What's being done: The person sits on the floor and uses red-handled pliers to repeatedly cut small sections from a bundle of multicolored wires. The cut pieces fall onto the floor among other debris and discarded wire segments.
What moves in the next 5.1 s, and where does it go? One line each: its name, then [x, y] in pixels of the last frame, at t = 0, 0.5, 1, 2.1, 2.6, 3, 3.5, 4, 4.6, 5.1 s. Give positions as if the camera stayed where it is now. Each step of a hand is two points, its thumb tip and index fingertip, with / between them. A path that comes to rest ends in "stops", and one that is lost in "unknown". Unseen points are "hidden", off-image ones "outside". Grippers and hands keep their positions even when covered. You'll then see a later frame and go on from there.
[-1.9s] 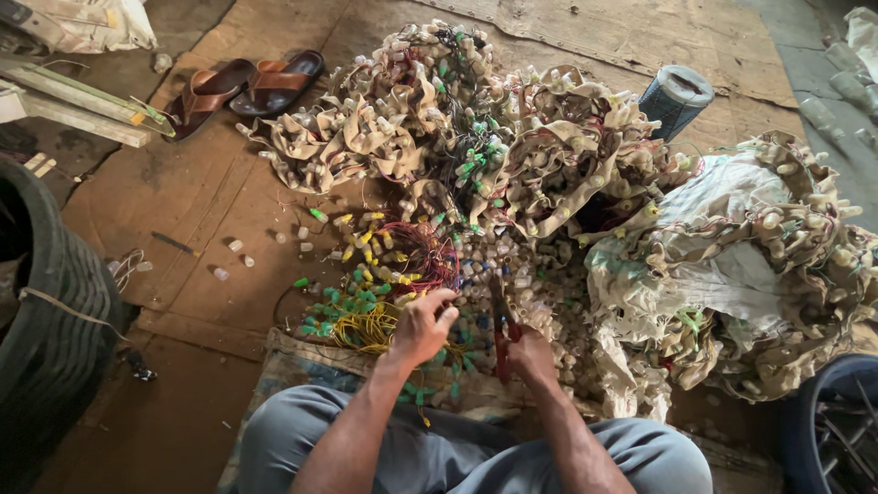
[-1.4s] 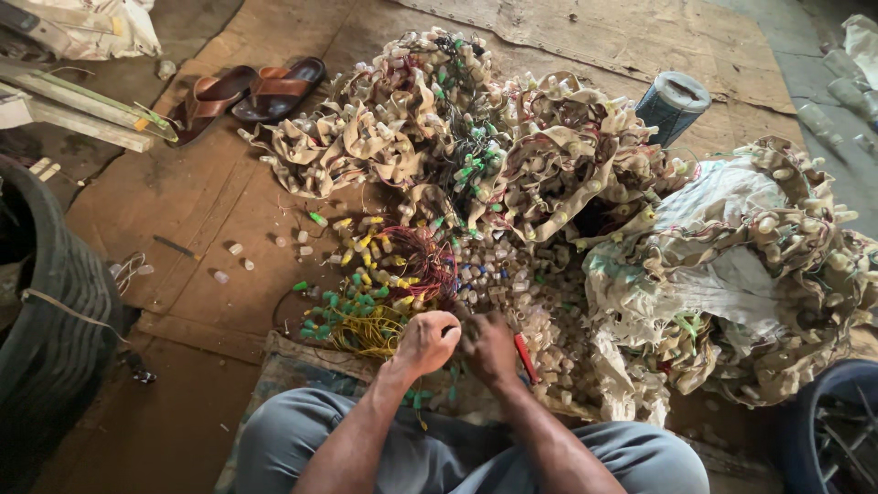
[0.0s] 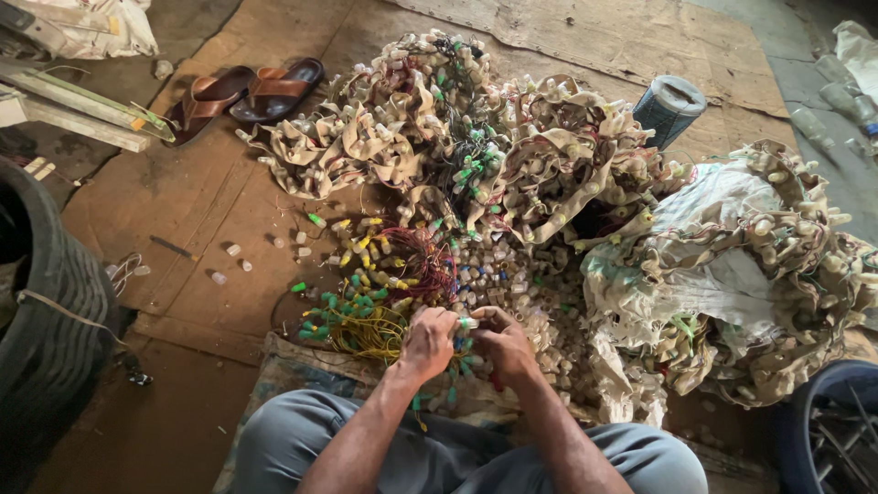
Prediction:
red-handled pliers: [497, 380] [497, 380] [497, 380] [497, 380] [493, 358] [498, 335] [476, 355] [476, 353] [477, 348] [507, 332]
left hand: [450, 326]/[453, 323] [452, 324]/[452, 323] [455, 324]/[455, 318] [466, 332]/[465, 328] [456, 319]/[455, 315] [455, 316]/[453, 312] [448, 310]/[446, 305] [447, 315]/[451, 306] [450, 313]/[453, 306] [451, 309]/[450, 303]
right hand: [472, 329]/[471, 317] [473, 319]/[469, 312] [472, 319]/[467, 319] [480, 322]/[480, 315] [500, 339]/[520, 335] [497, 330]/[498, 338] [494, 409]/[496, 393] [493, 404]/[494, 390] [481, 379]/[484, 390] [501, 352]/[503, 356]

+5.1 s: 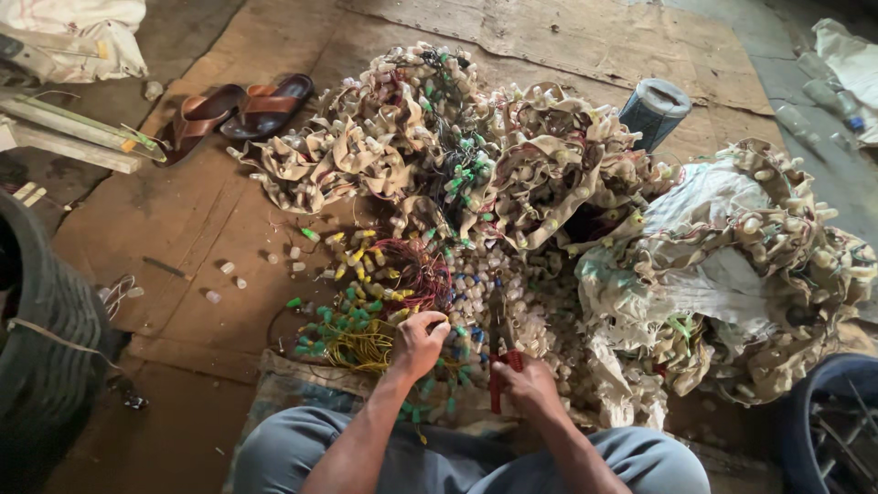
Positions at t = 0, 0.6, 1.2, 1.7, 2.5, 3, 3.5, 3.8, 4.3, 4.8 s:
red-handled pliers: [501, 343] [504, 366] [497, 388] [497, 388] [497, 388] [497, 388] [500, 374] [496, 353] [460, 364] [463, 361]
left hand: [445, 322]/[444, 316] [459, 328]/[459, 324] [452, 348]/[451, 337] [442, 338]/[452, 324] [450, 333]/[451, 322] [450, 338]/[448, 307] [450, 319]/[449, 316] [443, 315]/[443, 313] [424, 309]/[424, 309] [428, 316]/[428, 314]
right hand: [497, 363]/[499, 367] [507, 349]/[524, 335] [467, 326]/[466, 348] [462, 322]/[458, 326] [505, 310]/[514, 289] [478, 318]/[472, 326] [505, 358]/[522, 355] [491, 365]/[496, 372] [476, 408]/[473, 390] [476, 404]/[470, 385]

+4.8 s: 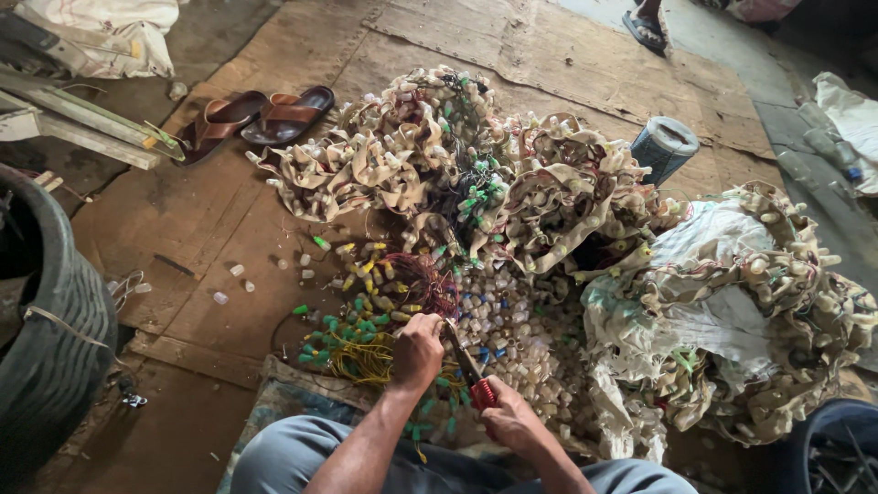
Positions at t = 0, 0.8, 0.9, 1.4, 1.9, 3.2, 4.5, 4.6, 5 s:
red-handled pliers: [469, 372] [511, 349] [508, 358] [499, 379] [496, 412] [496, 412] [496, 387] [496, 385] [489, 366]
left hand: [439, 324]/[439, 322] [443, 322]/[439, 312] [449, 327]/[446, 309] [462, 372]/[461, 368] [464, 360]/[463, 358] [454, 374]/[462, 367] [459, 359]/[456, 356] [458, 359]/[456, 355] [436, 336]/[434, 337]
right hand: [481, 416]/[476, 397] [503, 360]/[507, 375] [501, 364]/[502, 371] [505, 366]/[516, 360] [484, 356]/[479, 369] [477, 370]/[473, 360] [495, 380]/[514, 371] [496, 377]/[518, 371] [486, 399]/[487, 386]

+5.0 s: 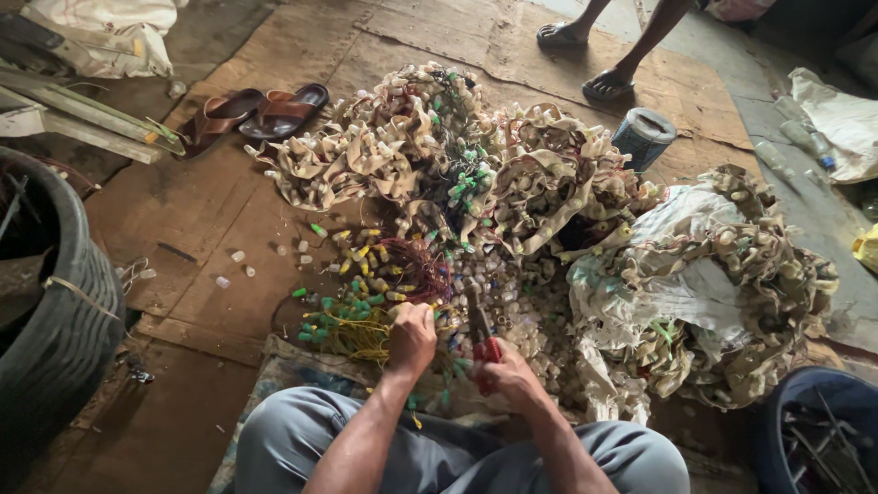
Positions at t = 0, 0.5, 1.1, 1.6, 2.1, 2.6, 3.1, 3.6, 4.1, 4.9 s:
red-handled pliers: [481, 338] [460, 345] [461, 336] [496, 330] [492, 376] [492, 381] [492, 381] [492, 381] [492, 381] [489, 352]
left hand: [431, 310]/[430, 311] [429, 304]/[426, 306] [432, 304]/[431, 304] [454, 327]/[453, 309] [452, 354]/[453, 346] [457, 344]/[463, 341] [455, 339]/[464, 331] [451, 339]/[463, 331] [451, 342]/[461, 329] [453, 318]/[453, 317]
right hand: [479, 368]/[479, 357] [480, 377]/[469, 366] [454, 353]/[459, 366] [490, 340]/[493, 352] [481, 344]/[485, 338] [482, 332]/[479, 349] [479, 331]/[473, 334] [479, 335]/[475, 327] [477, 335]/[473, 337] [492, 354]/[510, 346]

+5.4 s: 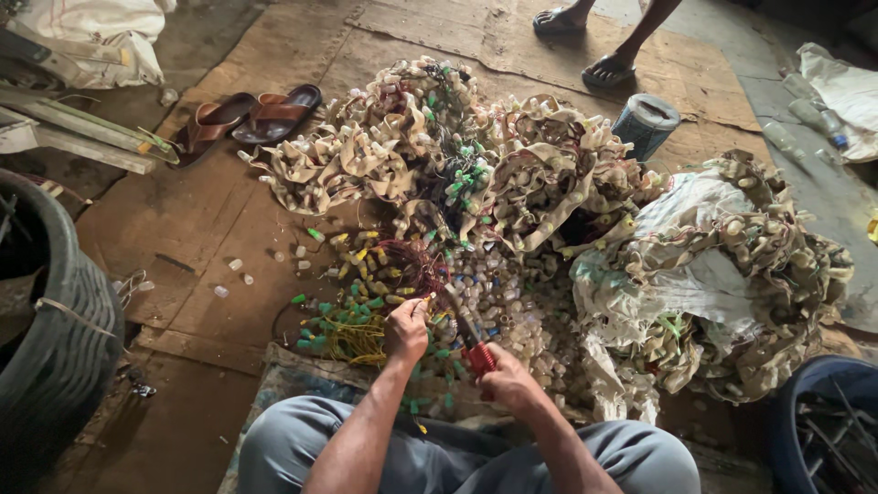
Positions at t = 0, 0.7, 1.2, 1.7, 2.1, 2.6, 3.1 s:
red-handled pliers: [471, 340] [458, 344] [489, 327] [507, 357] [496, 387] stops
left hand: [423, 300]/[424, 301] [427, 305]/[426, 301] [428, 308]/[430, 305] [431, 307]/[430, 298] [450, 351]/[463, 329] [452, 346]/[461, 338] [453, 347]/[461, 342]
right hand: [483, 384]/[472, 361] [473, 382]/[465, 364] [481, 345]/[482, 354] [457, 366]/[460, 354] [480, 332]/[474, 345] [482, 330]/[478, 348] [483, 335]/[478, 331]

